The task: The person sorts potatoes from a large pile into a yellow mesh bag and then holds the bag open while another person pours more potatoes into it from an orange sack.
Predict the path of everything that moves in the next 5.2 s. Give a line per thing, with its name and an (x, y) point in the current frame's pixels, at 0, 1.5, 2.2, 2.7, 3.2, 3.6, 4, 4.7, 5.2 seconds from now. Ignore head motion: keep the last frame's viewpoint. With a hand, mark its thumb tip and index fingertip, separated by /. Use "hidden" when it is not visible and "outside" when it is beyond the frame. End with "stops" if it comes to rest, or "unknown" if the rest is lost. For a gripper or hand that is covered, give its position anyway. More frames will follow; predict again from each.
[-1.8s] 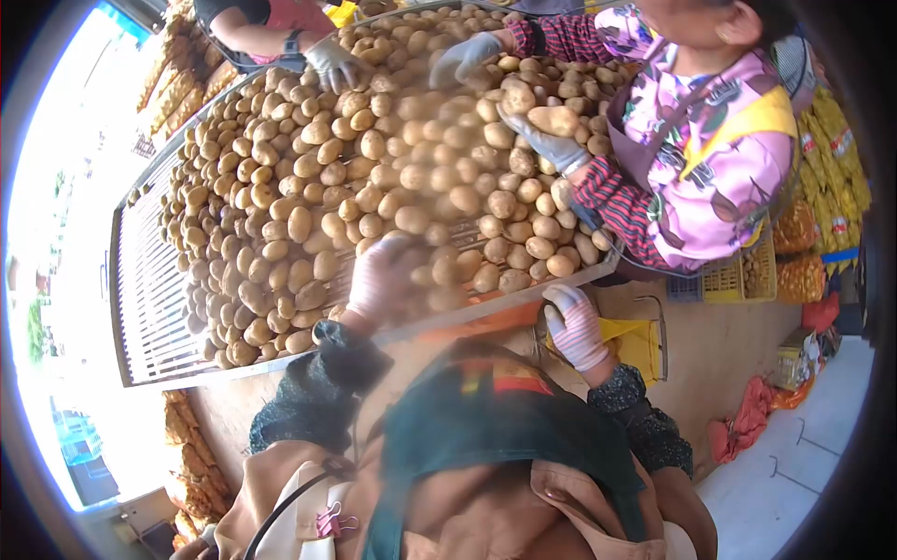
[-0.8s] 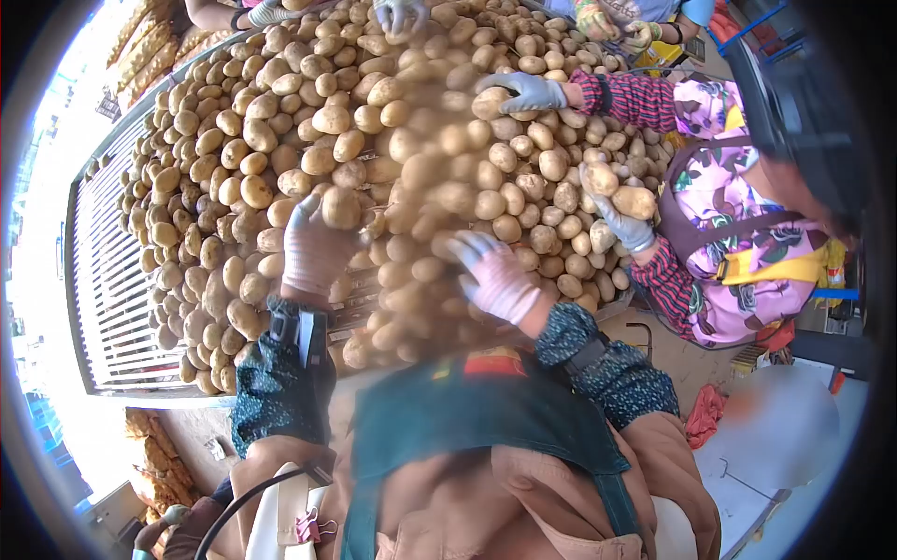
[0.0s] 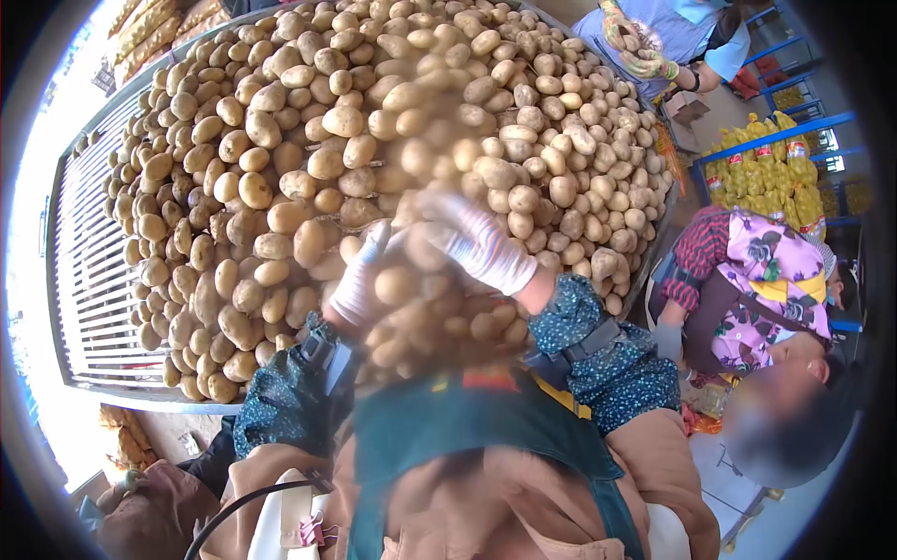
handful of potatoes: (399, 277) (376, 309) (371, 305) (402, 296) (457, 279) (513, 327) (517, 327) (599, 428) (594, 453)
large oval potato: hidden hidden (465, 214) (498, 288) (510, 312) (579, 329) (582, 354) (519, 468) hidden
left hand: (383, 222)/(433, 225) (335, 274)/(378, 269) (330, 271)/(374, 266) (363, 250)/(416, 253) (463, 267)/(462, 238) (526, 270)/(541, 302) (536, 325)/(531, 305) (618, 418)/(609, 419) (607, 440)/(596, 446)
right hand: (429, 229)/(422, 199) (466, 209)/(460, 204) (462, 237)/(473, 197) (481, 246)/(469, 237) (518, 268)/(512, 253) (605, 304)/(594, 292) (606, 338)/(605, 324) (536, 466)/(539, 461) (551, 466)/(550, 466)

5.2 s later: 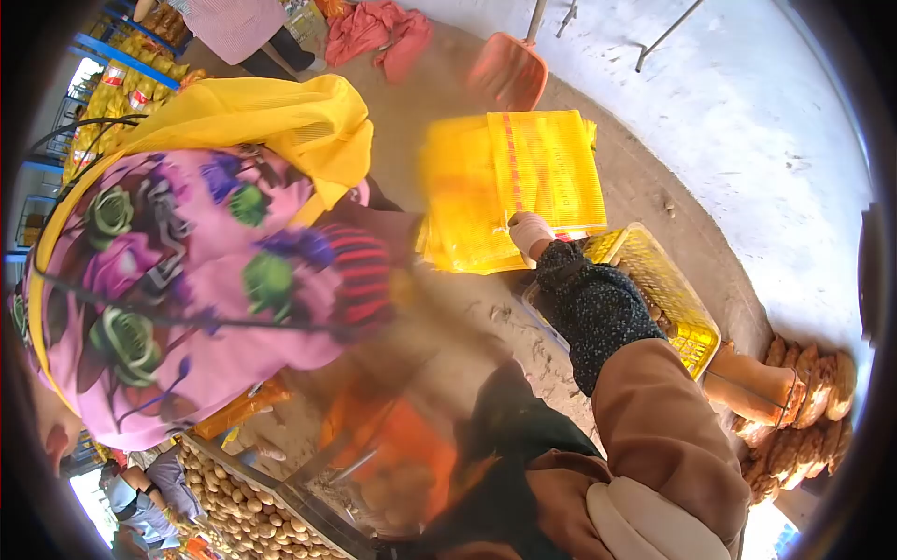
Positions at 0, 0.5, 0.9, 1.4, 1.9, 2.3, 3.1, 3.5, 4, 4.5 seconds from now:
yellow mesh bag: (547, 171) (552, 167) (548, 172) (469, 245) (373, 394) (326, 446) (322, 465) (302, 473) (283, 476) (327, 461)
handful of potatoes: (385, 497) (394, 476) (385, 482) (386, 480) (348, 518) (337, 528) (322, 529) (309, 546) (315, 496) hidden
large oval potato: hidden hidden hidden (499, 368) (419, 485) hidden hidden hidden hidden hidden
left hand: (363, 480)/(382, 473) (389, 461)/(400, 464) (350, 468)/(380, 461) (328, 473)/(383, 439) (304, 504)/(343, 487) (299, 522)/(340, 501) (293, 521)/(320, 510) (279, 540)/(305, 520) (287, 490)/(294, 475) (326, 507)/(313, 478)
right hand: (511, 242)/(514, 231) (503, 191)/(523, 188) (516, 218)/(518, 212) (452, 362)/(464, 349) (392, 492)/(387, 476) (362, 508)/(354, 489) (316, 486)/(319, 470) (315, 487)/(311, 479) (296, 512)/(297, 505) (303, 474)/(298, 463)

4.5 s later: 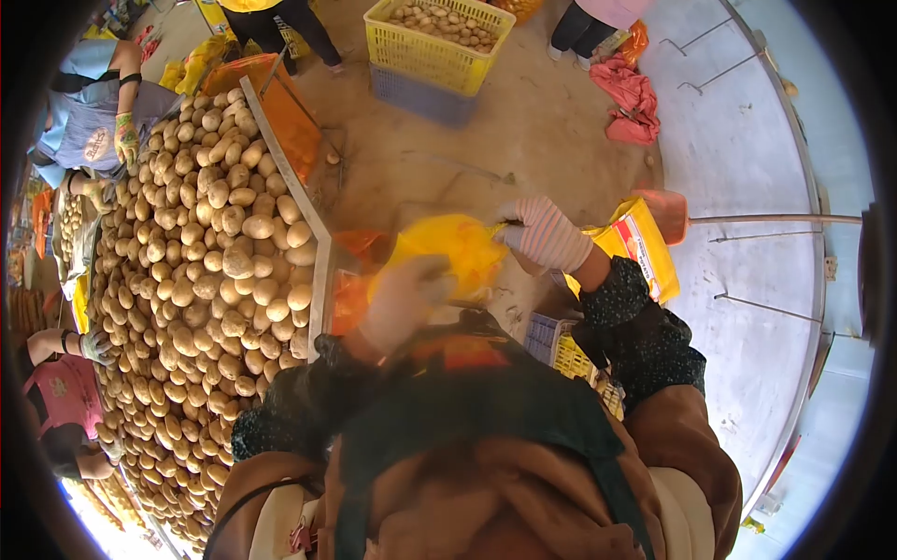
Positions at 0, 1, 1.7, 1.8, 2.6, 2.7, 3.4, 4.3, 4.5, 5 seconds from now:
yellow mesh bag: (446, 252) (461, 279) (437, 255) (442, 258) (446, 236) (451, 237) (474, 176) (450, 215) (451, 211) (447, 190)
left hand: (455, 286)/(439, 250) (441, 238)/(444, 230) (425, 239)/(425, 228) (421, 242)/(423, 234) (411, 204)/(410, 205) (419, 210)/(415, 211) (409, 160)/(414, 153) (407, 184)/(402, 184) (405, 177)/(400, 174) (394, 177)/(399, 170)
right hand: (499, 237)/(488, 225) (551, 207)/(535, 212) (470, 241)/(478, 214) (473, 240)/(480, 220) (495, 209)/(493, 202) (501, 213)/(497, 207) (542, 192)/(532, 187) (496, 202)/(492, 195) (490, 202)/(487, 195) (494, 190)/(486, 185)

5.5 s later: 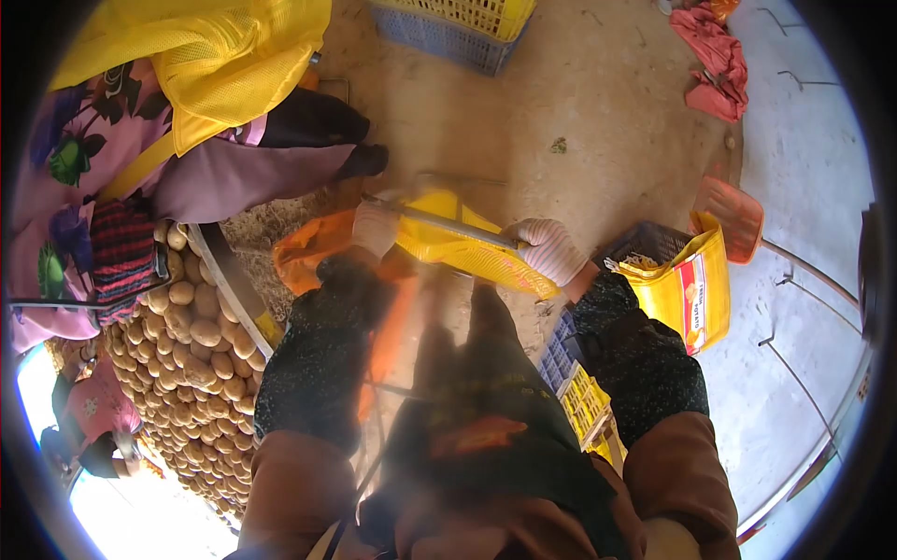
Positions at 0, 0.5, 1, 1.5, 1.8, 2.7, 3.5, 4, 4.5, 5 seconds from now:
yellow mesh bag: (462, 244) (456, 253) (445, 275) (444, 309) (449, 279) (489, 264) stops
pair of potatoes: hidden hidden hidden hidden hidden hidden hidden (231, 405) (244, 444) (263, 477)
left hand: (394, 207)/(400, 197) (393, 263)/(384, 257) (376, 300)/(374, 290) (373, 327)/(373, 315) (393, 309)/(384, 294) (378, 448)/(375, 441) (291, 453)/(277, 450) (290, 446)/(281, 449) (249, 482)/(247, 468) (255, 489)/(245, 464)
right hand: (514, 245)/(504, 237) (517, 275)/(523, 252) (495, 321)/(498, 320) (494, 365)/(502, 357) (484, 333)/(497, 323) (529, 359)/(521, 345) (288, 456)/(280, 452) (264, 420)/(253, 410) (230, 440)/(230, 433) (265, 479)/(244, 456)

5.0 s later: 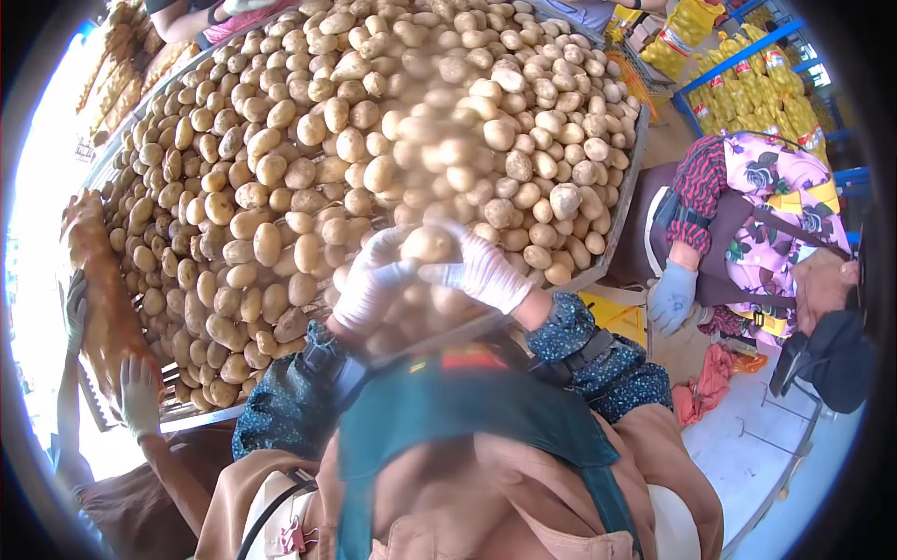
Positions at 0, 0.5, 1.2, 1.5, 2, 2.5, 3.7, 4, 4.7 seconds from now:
pair of potatoes: (436, 266) (547, 316) (607, 338) hidden hidden hidden hidden hidden hidden
handful of potatoes: hidden (392, 183) (343, 227) (325, 260) (336, 275) (354, 278) (348, 268) (332, 259) (323, 264)
oval potato: hidden hidden hidden hidden hidden hidden hidden (443, 148) (427, 180)
left hand: (417, 261)/(421, 229) (403, 180)/(396, 155) (323, 204)/(351, 201) (310, 225)/(326, 232) (332, 245)/(355, 242) (332, 265)/(374, 240) (318, 251)/(358, 231) (298, 240)/(344, 221) (278, 248)/(338, 224)
right hand: (424, 269)/(425, 222) (550, 310)/(540, 298) (622, 317)/(620, 316) (421, 225)/(412, 215) (386, 219)/(384, 201) (411, 193)/(404, 172) (443, 189)/(455, 159) (441, 150)/(440, 139) (419, 191)/(441, 183)

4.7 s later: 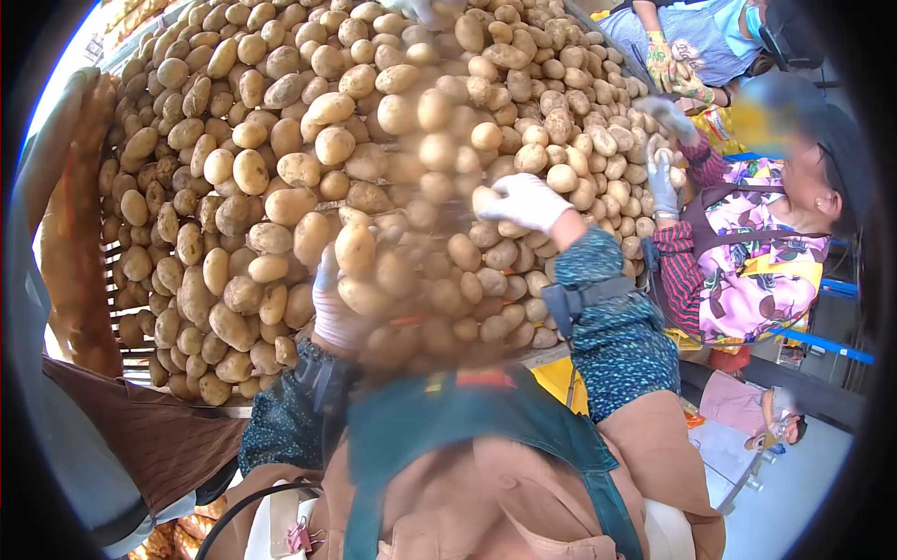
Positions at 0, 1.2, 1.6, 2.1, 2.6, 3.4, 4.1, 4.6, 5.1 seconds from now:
handful of potatoes: (370, 273) (538, 308) (555, 335) (490, 342) (465, 335) (540, 349) (590, 409) (597, 395) (573, 355)
oval potato: (488, 202) (576, 381) hidden hidden hidden hidden hidden hidden hidden
small round potato: hidden hidden hidden hidden hidden (575, 371) (552, 425) (541, 447) (560, 452)
left hand: (319, 243)/(392, 228) (540, 272)/(553, 284) (556, 293)/(582, 313) (478, 300)/(519, 302) (452, 289)/(495, 298) (551, 314)/(568, 325) (614, 387)/(607, 397) (617, 372)/(621, 373) (592, 338)/(590, 351)
right hand: (481, 213)/(497, 207) (600, 368)/(588, 362) (595, 345)/(605, 325) (531, 313)/(526, 301) (508, 287)/(511, 250) (578, 373)/(570, 353) (587, 404)/(603, 389) (550, 432)/(545, 418) (555, 453)/(566, 444)

